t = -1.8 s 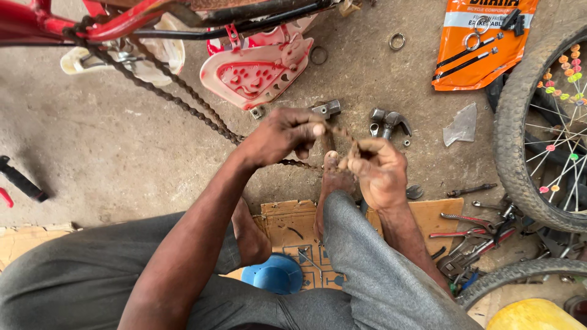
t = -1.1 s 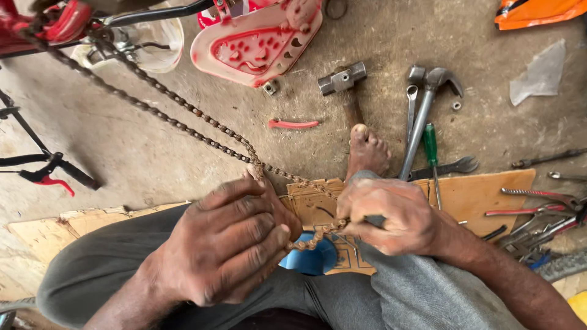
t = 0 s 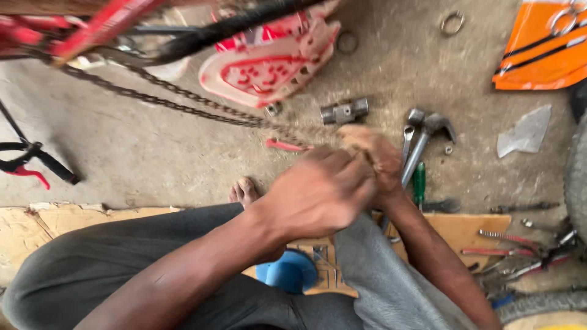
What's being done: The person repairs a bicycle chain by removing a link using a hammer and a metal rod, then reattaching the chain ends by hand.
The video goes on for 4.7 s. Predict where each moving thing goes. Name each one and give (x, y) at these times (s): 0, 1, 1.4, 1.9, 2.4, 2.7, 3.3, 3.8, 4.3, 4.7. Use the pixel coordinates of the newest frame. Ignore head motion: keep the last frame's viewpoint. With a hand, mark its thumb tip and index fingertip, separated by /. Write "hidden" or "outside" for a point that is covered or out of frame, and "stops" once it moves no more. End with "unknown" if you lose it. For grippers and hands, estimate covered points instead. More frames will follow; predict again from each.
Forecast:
rusty bicycle chain: (261, 123) (283, 119) (286, 121) (271, 94) (265, 98) (257, 95) (271, 73) (263, 72) (268, 80) (274, 83)
wooden-handled sledge hammer: (346, 115) (346, 115) (346, 115) (346, 115) (336, 136) (343, 132) (372, 109) (341, 108) (353, 118) (350, 139)
left hand: (353, 202)/(358, 182) (304, 266)/(317, 230) (311, 261)/(322, 224) (317, 169)/(314, 159) (316, 150)/(312, 153) (312, 131)/(308, 127) (344, 126)/(335, 119) (337, 122)/(331, 120) (340, 130)/(335, 124) (340, 139)/(333, 126)
right hand: (345, 148)/(346, 137) (364, 164)/(379, 163) (374, 153)/(386, 154) (338, 108)/(332, 101) (338, 119)/(344, 106) (354, 131)/(356, 120) (353, 136)/(359, 126) (347, 124)/(355, 119) (356, 127)/(364, 117) (366, 101)/(365, 85)

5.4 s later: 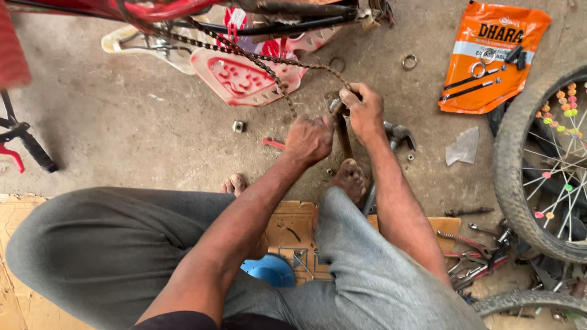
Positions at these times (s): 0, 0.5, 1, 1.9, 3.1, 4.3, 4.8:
rusty bicycle chain: (277, 75) (272, 66) (278, 68) (274, 67) (275, 66) (267, 62) (272, 72)
steel claw hammer: (397, 140) (390, 142) (369, 132) (369, 125) (369, 134) (363, 112) (393, 117)
left hand: (325, 126)/(322, 125) (326, 121)/(324, 104) (328, 128)/(326, 110) (328, 131)/(327, 119) (322, 121)/(322, 117) (324, 113)/(323, 98) (324, 121)/(324, 111)
right hand: (346, 91)/(347, 89) (381, 151)/(394, 148) (363, 161)/(379, 133) (368, 155)/(379, 133) (364, 156)/(376, 136) (371, 134)/(379, 99) (384, 141)/(398, 119)

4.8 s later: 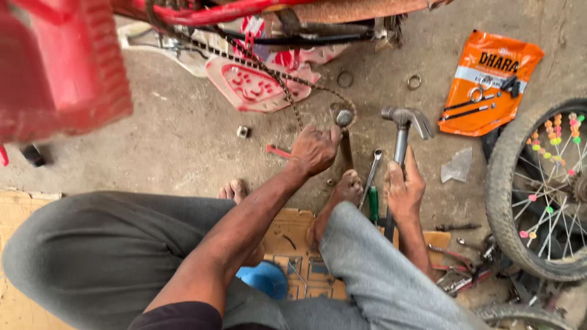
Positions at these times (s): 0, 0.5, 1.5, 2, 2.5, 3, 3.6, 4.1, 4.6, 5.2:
rusty bicycle chain: (285, 84) (285, 85) (282, 77) (278, 72) (276, 74) (282, 79) (282, 75) (275, 79) (279, 79) (277, 70)
steel claw hammer: (402, 139) (396, 143) (373, 145) (387, 138) (382, 144) (388, 139) (375, 132) (372, 124) (395, 150) (393, 130)
left hand: (333, 137)/(333, 127) (327, 137)/(327, 123) (325, 131)/(325, 115) (324, 131)/(323, 125) (325, 133)/(324, 122) (329, 128)/(325, 130) (324, 128)/(321, 112) (327, 138)/(323, 127) (326, 129)/(321, 129) (322, 121)/(320, 113)
right hand: (391, 162)/(406, 141) (389, 169)/(405, 148) (372, 166)/(383, 141) (383, 164)/(397, 140) (380, 169)/(390, 147) (381, 172)/(396, 148) (374, 161)/(386, 133) (376, 163)/(384, 137) (388, 174)/(396, 159) (385, 163)/(398, 139)

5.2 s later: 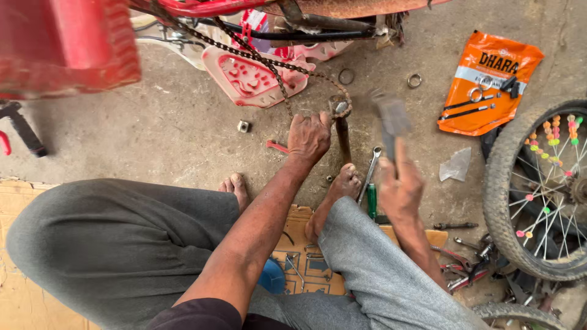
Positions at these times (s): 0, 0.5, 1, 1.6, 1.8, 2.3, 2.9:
rusty bicycle chain: (279, 73) (286, 76) (278, 126) (285, 124) (288, 115) (291, 113) (231, 143)
wooden-handled sledge hammer: (341, 124) (341, 124) (341, 124) (341, 124) (341, 124) (341, 124) (344, 136)
steel claw hammer: (391, 133) (404, 134) (407, 148) stops
left hand: (322, 123)/(320, 116) (326, 122)/(324, 120) (305, 176)/(307, 165) (294, 199)/(304, 175) (302, 187)/(309, 169) (332, 183)/(341, 156) (386, 183)/(383, 165)
right hand: (383, 165)/(396, 142) (391, 156)/(400, 142) (340, 161)/(332, 147) (346, 190)/(343, 180) (348, 183)/(344, 171) (352, 179)/(350, 162) (350, 146)/(354, 132)

